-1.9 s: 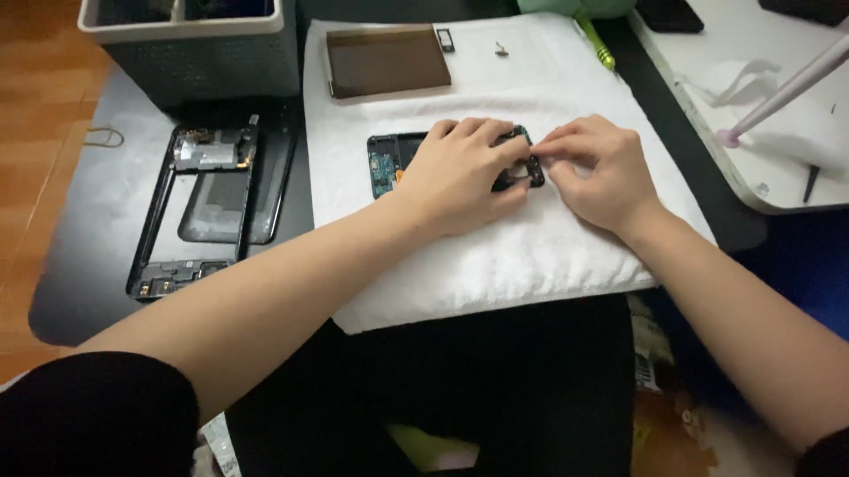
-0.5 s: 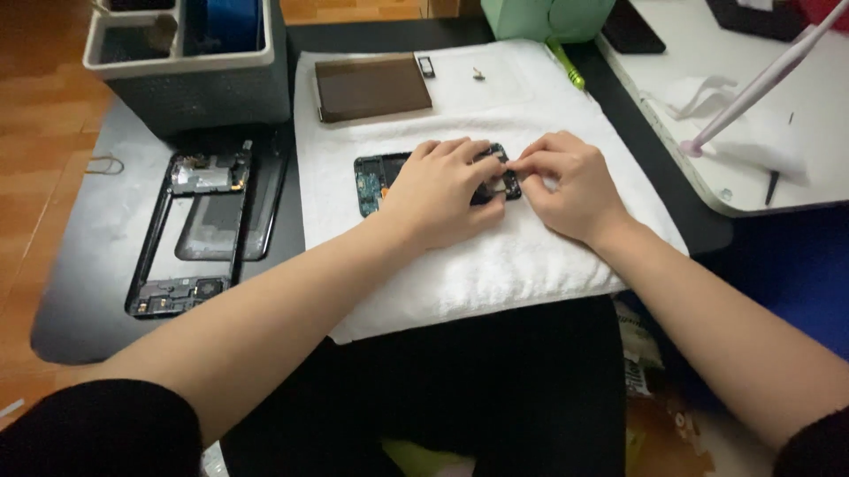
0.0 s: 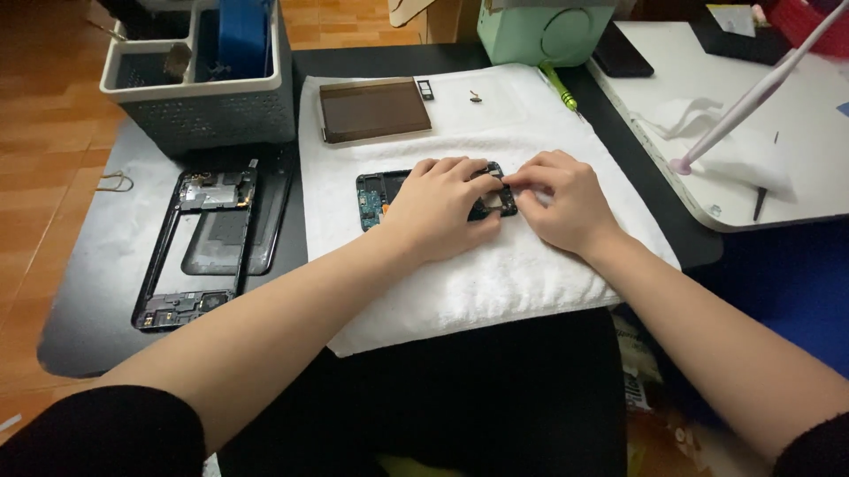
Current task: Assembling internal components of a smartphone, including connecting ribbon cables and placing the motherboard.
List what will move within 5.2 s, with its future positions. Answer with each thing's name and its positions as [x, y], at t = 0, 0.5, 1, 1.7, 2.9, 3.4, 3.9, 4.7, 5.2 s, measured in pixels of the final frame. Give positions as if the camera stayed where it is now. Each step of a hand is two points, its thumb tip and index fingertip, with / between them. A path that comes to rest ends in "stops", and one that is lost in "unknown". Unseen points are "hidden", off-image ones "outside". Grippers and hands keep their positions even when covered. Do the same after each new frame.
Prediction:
small metal connector component: [475, 97] [475, 97] [475, 97] hidden [459, 132] [393, 186] [392, 196] stops
left hand: [503, 219]/[494, 192] [499, 214]/[494, 185] [486, 198]/[472, 177] [480, 221]/[472, 138] [440, 184]/[427, 130] [362, 178]/[373, 154] [374, 194]/[373, 161] [388, 198]/[380, 154] [391, 207]/[385, 156]
right hand: [528, 190]/[511, 185] [528, 190]/[513, 193] [494, 124]/[475, 103] [486, 104]/[477, 105] [470, 127]/[461, 128] [403, 194]/[394, 178] [405, 199]/[394, 189] [403, 199]/[399, 195] [406, 206]/[404, 206]

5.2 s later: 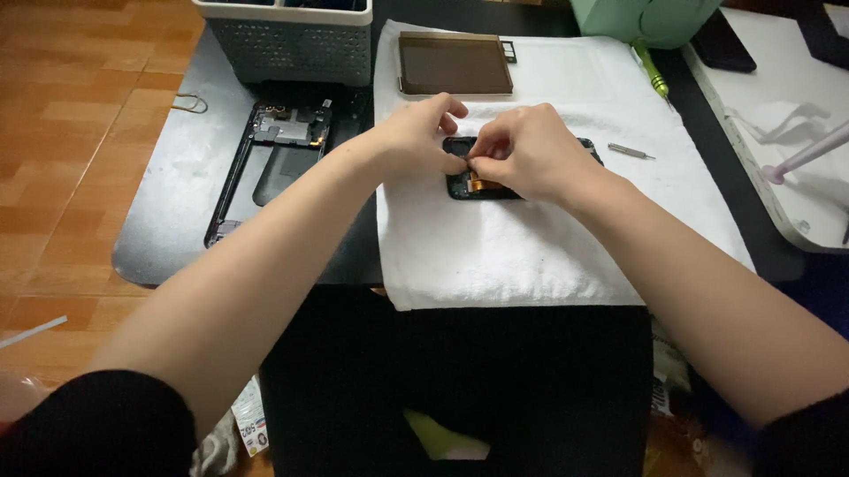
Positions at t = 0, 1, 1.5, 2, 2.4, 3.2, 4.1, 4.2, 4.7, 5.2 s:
silver screwdriver bit: [630, 152] [630, 152] [630, 152] [631, 152] [631, 115] [506, 138] [488, 130] [488, 129] [489, 130] [481, 129]
left hand: [461, 171]/[462, 116] [463, 171]/[472, 121] [466, 167]/[473, 123] [472, 158]/[473, 122] [472, 159]/[474, 121] [477, 159]/[462, 110] [455, 86]/[461, 81] [453, 85]/[461, 83] [467, 52]/[472, 53] [477, 97]/[466, 86]
right hand: [479, 172]/[477, 171] [478, 169]/[474, 169] [488, 162]/[480, 163] [637, 161]/[626, 154] [630, 124]/[612, 122] [481, 145]/[491, 153] [474, 147]/[491, 153] stops

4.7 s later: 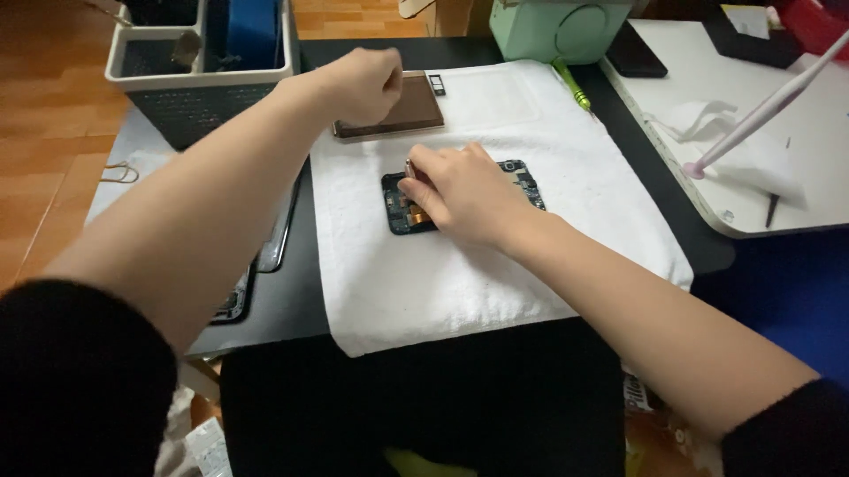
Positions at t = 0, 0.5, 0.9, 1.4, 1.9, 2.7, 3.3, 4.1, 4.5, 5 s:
silver screwdriver bit: [409, 171] [401, 171] [401, 171] [403, 162] [410, 145] [404, 144] [398, 137] [421, 157] [413, 171] [401, 175]
left hand: [391, 93]/[397, 92] [400, 137]/[386, 128] [389, 165]/[382, 150] [389, 165]/[384, 151] [380, 154]/[372, 142] [377, 152]/[364, 138] [381, 150]/[369, 130] [384, 198]/[374, 130] [405, 196]/[380, 131] [410, 195]/[379, 127]
right hand: [406, 182]/[423, 187] [402, 183]/[420, 187] [398, 183]/[413, 183] [396, 173]/[406, 170] [408, 132]/[408, 132] [401, 123]/[397, 138] [399, 113]/[390, 130] [407, 152]/[410, 160] [403, 161]/[409, 169] [393, 168]/[397, 174]

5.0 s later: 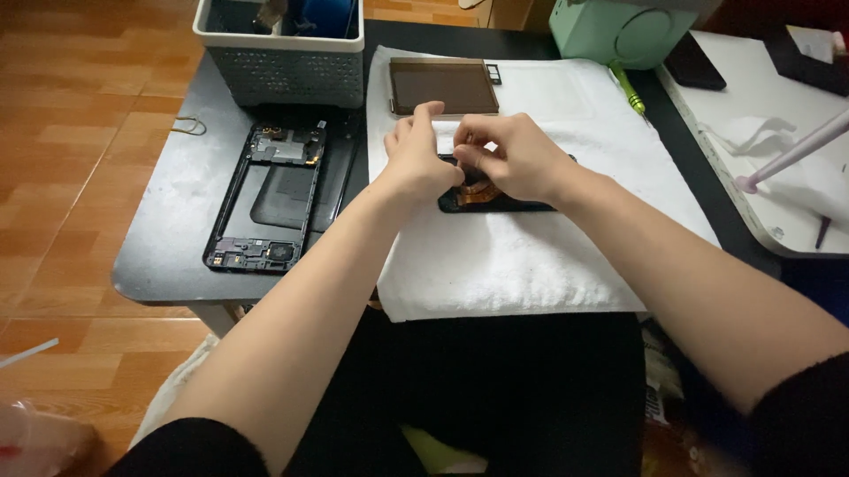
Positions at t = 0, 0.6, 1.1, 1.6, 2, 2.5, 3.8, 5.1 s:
silver screwdriver bit: [466, 152] [464, 150] [464, 152] [468, 145] hidden hidden [507, 140] [505, 157]
left hand: [460, 179]/[438, 110] [461, 180]/[437, 109] [460, 179]/[438, 108] [460, 181]/[442, 117] [470, 171]/[452, 118] [462, 179]/[458, 126] [427, 162]/[431, 129] [451, 180]/[447, 174]
right hand: [453, 147]/[455, 154] [453, 148]/[458, 160] [454, 151]/[455, 162] [450, 149]/[470, 160] [449, 146]/[486, 174] [474, 154]/[468, 155] [499, 153]/[495, 139] [490, 163]/[489, 163]

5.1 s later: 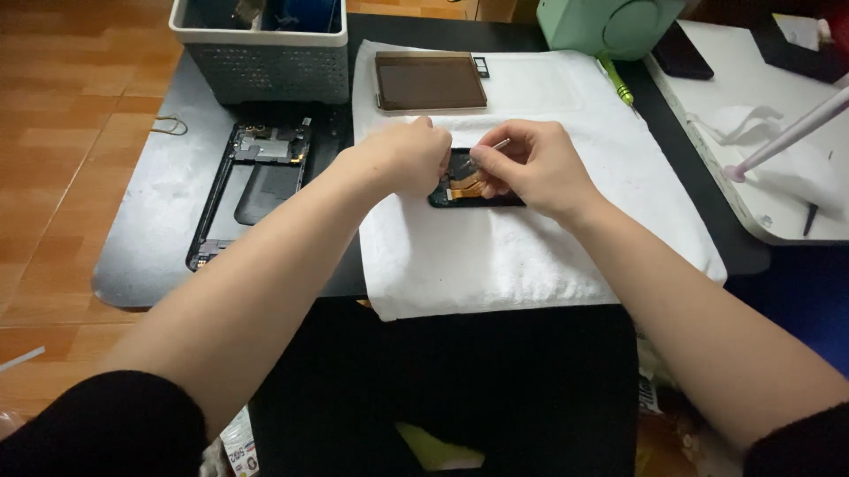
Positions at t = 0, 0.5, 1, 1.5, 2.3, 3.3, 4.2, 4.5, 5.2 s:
silver screwdriver bit: [491, 150] [490, 130] [499, 125] [500, 124] [501, 120] [497, 110] [492, 122] [466, 135] [452, 140]
left hand: [438, 175]/[434, 169] [450, 147]/[450, 143] [469, 139]/[448, 122] [470, 125]/[447, 117] [462, 128]/[442, 124] [468, 122]/[449, 114] [427, 164]/[407, 104] [441, 175]/[414, 100] [440, 171]/[404, 98]
right hand: [476, 156]/[475, 156] [481, 122]/[480, 123] [505, 96]/[493, 119] [506, 99]/[493, 119] [498, 91]/[492, 123] [502, 81]/[492, 114] [485, 98]/[483, 127] [453, 123]/[464, 145] [437, 139]/[447, 152]

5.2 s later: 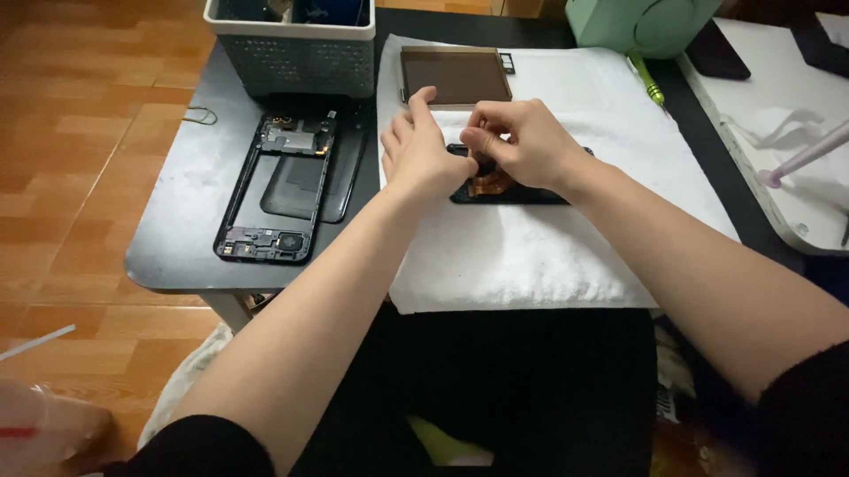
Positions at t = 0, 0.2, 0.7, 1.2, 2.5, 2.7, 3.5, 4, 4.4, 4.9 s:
left hand: [465, 167]/[431, 93] [465, 166]/[431, 94] [464, 166]/[431, 96] [466, 166]/[432, 95] [467, 170]/[428, 89] [468, 170]/[429, 89] [468, 165]/[428, 91] [465, 166]/[429, 93] [465, 168]/[431, 103] [479, 160]/[475, 150]
right hand: [464, 135]/[473, 148] [461, 137]/[469, 148] [463, 139]/[471, 151] [467, 141]/[471, 154] [472, 121]/[480, 141] [467, 131]/[476, 147] [463, 136]/[472, 153] [456, 144]/[487, 152] [449, 119]/[516, 141] [453, 121]/[505, 162]

